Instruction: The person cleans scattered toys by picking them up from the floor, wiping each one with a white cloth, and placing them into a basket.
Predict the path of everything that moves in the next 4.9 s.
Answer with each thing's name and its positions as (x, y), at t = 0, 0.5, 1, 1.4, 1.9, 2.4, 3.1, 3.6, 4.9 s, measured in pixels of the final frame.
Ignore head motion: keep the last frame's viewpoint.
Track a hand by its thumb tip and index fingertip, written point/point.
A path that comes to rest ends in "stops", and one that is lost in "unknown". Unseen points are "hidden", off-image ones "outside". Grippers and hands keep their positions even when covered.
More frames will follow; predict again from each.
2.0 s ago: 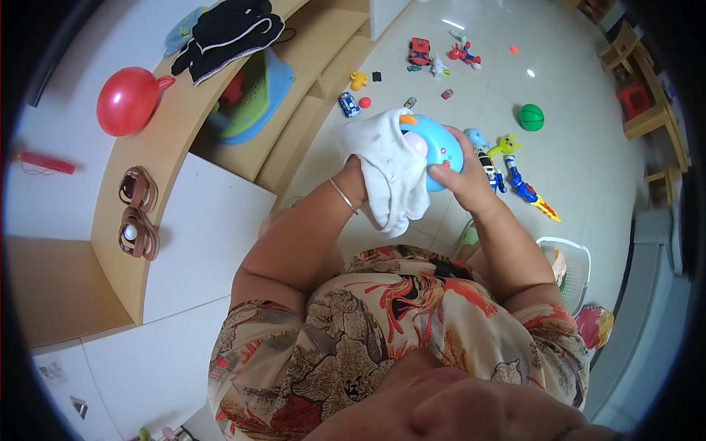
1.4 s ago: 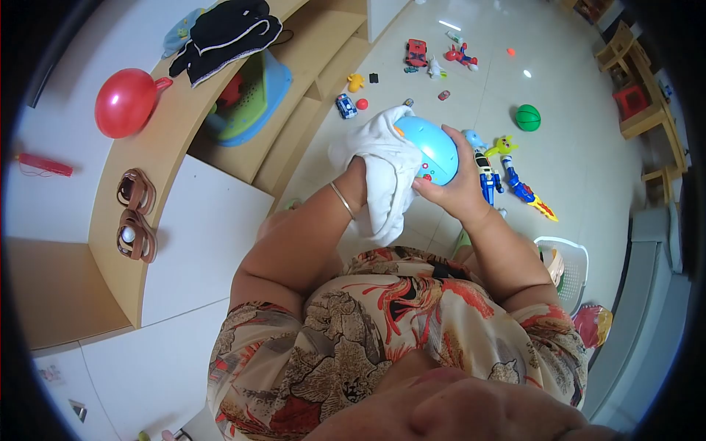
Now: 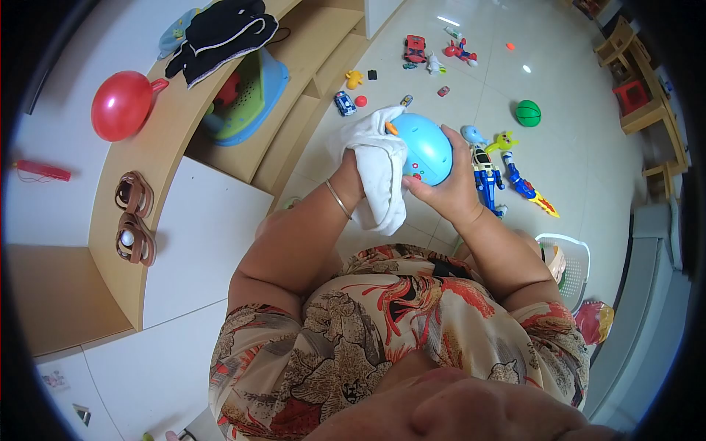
white cloth: (377, 163) (375, 163) (378, 164) (392, 168) (395, 168) (394, 169) (387, 165) (382, 158) (381, 158)
left hand: (407, 146)/(404, 120) (409, 150)/(406, 118) (414, 155)/(407, 117) (414, 178)/(416, 138) (416, 174)/(417, 132) (415, 180)/(418, 130) (416, 154)/(411, 116) (409, 135)/(411, 123) (409, 133)/(412, 120)

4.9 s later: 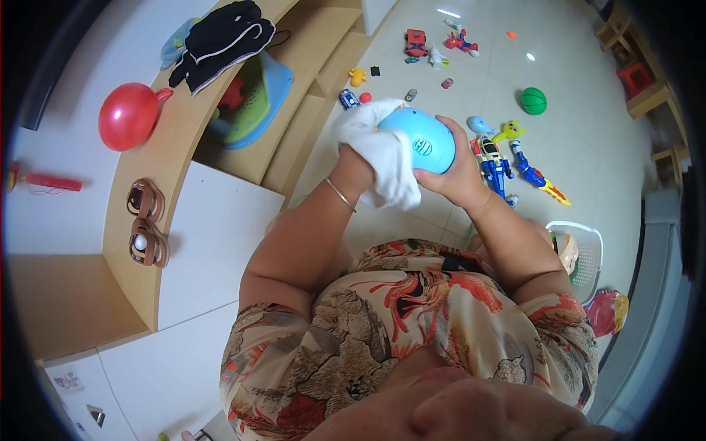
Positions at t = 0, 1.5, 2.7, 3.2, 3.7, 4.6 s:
white cloth: (382, 151) (381, 153) (377, 160) (371, 152) (365, 165) (367, 170)
blue roly-poly doll toy: (421, 140) (418, 137) (420, 153) (433, 161) (416, 166) (414, 163)
left hand: (407, 124)/(410, 111) (421, 158)/(404, 146) (381, 123)/(389, 117) (385, 132)/(393, 120) (359, 124)/(373, 130) (365, 126)/(379, 129)
right hand: (413, 176)/(440, 120) (408, 174)/(430, 121) (455, 134)/(416, 137) (473, 132)/(409, 138) (449, 136)/(397, 149) (440, 132)/(399, 151)

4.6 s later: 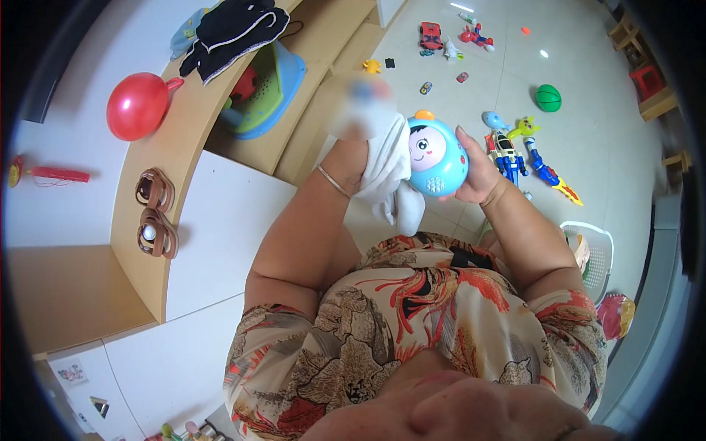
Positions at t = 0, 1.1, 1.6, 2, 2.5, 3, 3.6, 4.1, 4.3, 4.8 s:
white cloth: (386, 161) (386, 143) (402, 167) (391, 156) (380, 144) (375, 131) (384, 131) (378, 129) (383, 128) (378, 118)
blue roly-poly doll toy: (434, 155) (641, 204) (564, 268) (555, 279) hidden hidden hidden hidden hidden hidden
white and blue toy aircraft: (506, 159) (506, 159) (506, 159) (506, 159) (506, 159) (509, 165) (507, 162) (506, 163) (505, 162) (544, 56)
left hand: (385, 115)/(399, 119) (387, 102)/(395, 106) (403, 117)/(410, 121) (393, 117)/(401, 122) (386, 119)/(395, 120) (359, 107)/(371, 112) (374, 111)/(379, 114) (373, 112)/(380, 115) (373, 113)/(379, 112) (374, 89)/(375, 87)
right hand: (461, 125)/(419, 142) (654, 239)/(643, 192) (567, 266)/(571, 263) (557, 273)/(565, 272) (520, 162)/(537, 161) (510, 184)/(519, 186) (507, 190)/(515, 190) (504, 188)/(511, 188) (504, 188)/(509, 188) (550, 95)/(526, 84)

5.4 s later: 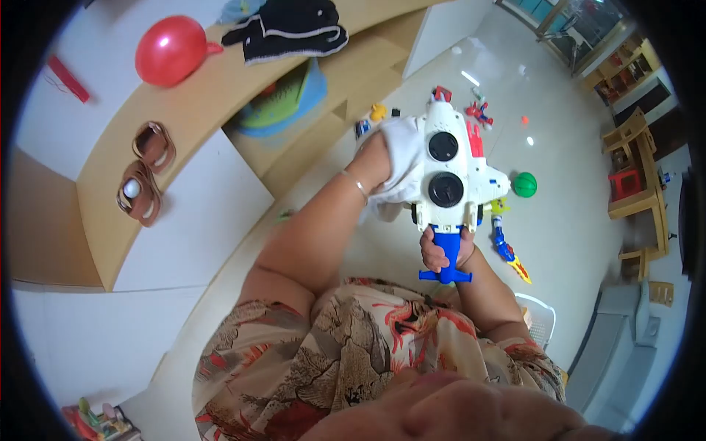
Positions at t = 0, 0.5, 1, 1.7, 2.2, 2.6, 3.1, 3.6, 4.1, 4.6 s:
white cloth: (400, 163) (380, 162) (397, 179) (400, 181) (397, 175) (425, 171) (423, 169) (396, 165) stops
white and blue toy aircraft: (451, 176) (447, 167) (455, 161) (453, 167) (451, 167) (454, 167) (449, 169) (441, 166) (437, 177) (433, 183)
left hand: (420, 137)/(420, 128) (384, 122)/(401, 125) (407, 149)/(412, 144) (413, 145)/(415, 148) (407, 138)/(408, 145) (438, 183)/(436, 164) (427, 187)/(425, 165) (407, 165)/(401, 135) (410, 163)/(400, 139) (407, 159)/(396, 138)
right hand: (473, 229)/(429, 237) (471, 223)/(427, 231) (476, 216)/(433, 218) (472, 212)/(433, 219) (467, 211)/(432, 215) (461, 220)/(429, 221) (448, 223)/(420, 222) (452, 228)/(419, 225) (433, 236)/(413, 228) (445, 240)/(412, 239)

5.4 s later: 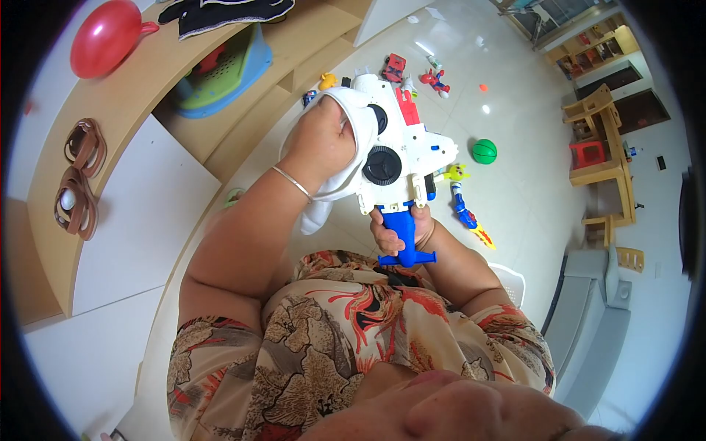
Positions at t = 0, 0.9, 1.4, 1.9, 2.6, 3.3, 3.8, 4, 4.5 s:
white cloth: (355, 141) (353, 169) (363, 172) (366, 171) (346, 158) (351, 162) (345, 154) (345, 158) (347, 183)
white and blue toy aircraft: (396, 152) (413, 132) (430, 130) (433, 137) (424, 134) (410, 137) (409, 145) (411, 147) (418, 143)
left hand: (363, 121)/(352, 98) (373, 130)/(375, 122) (385, 146)/(388, 132) (382, 143)/(387, 128) (348, 107)/(356, 101) (362, 126)/(363, 121) (358, 109)/(364, 100) (364, 116)/(369, 107) (370, 141)/(377, 137)
right hand: (422, 210)/(380, 219) (393, 181)/(406, 164) (416, 195)/(411, 171) (411, 198)/(410, 171) (412, 202)/(400, 178) (400, 203)/(403, 187) (403, 213)/(403, 201) (407, 215)/(402, 203) (414, 211)/(398, 188)

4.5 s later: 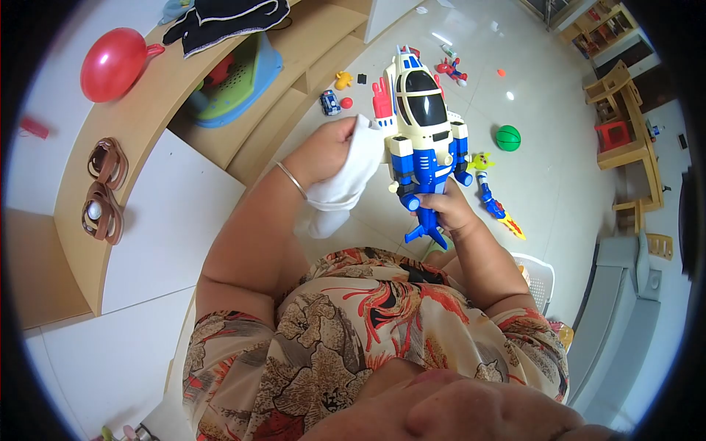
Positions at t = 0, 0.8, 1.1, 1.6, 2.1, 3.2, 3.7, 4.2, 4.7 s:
white cloth: (352, 176) (355, 165) (361, 166) (365, 168) (364, 169) (366, 170) (371, 172) (406, 196) (396, 176)
white and blue toy aircraft: (421, 130) (474, 127) (487, 137) (507, 143) (513, 145) (515, 147) (506, 145) (462, 135) (452, 133)
left hand: (370, 133)/(378, 128) (365, 118)/(377, 116) (377, 126)/(385, 123) (376, 124)/(387, 124) (380, 132)/(388, 125) (382, 135)/(392, 131) (384, 135)/(395, 133) (425, 165)/(432, 155) (405, 139)/(408, 137)
right hand: (421, 200)/(407, 178) (503, 183)/(456, 191) (520, 197)/(473, 215) (528, 208)/(488, 227) (532, 212)/(493, 232) (534, 210)/(494, 231) (533, 205)/(491, 224) (499, 180)/(448, 199) (468, 158)/(430, 167)

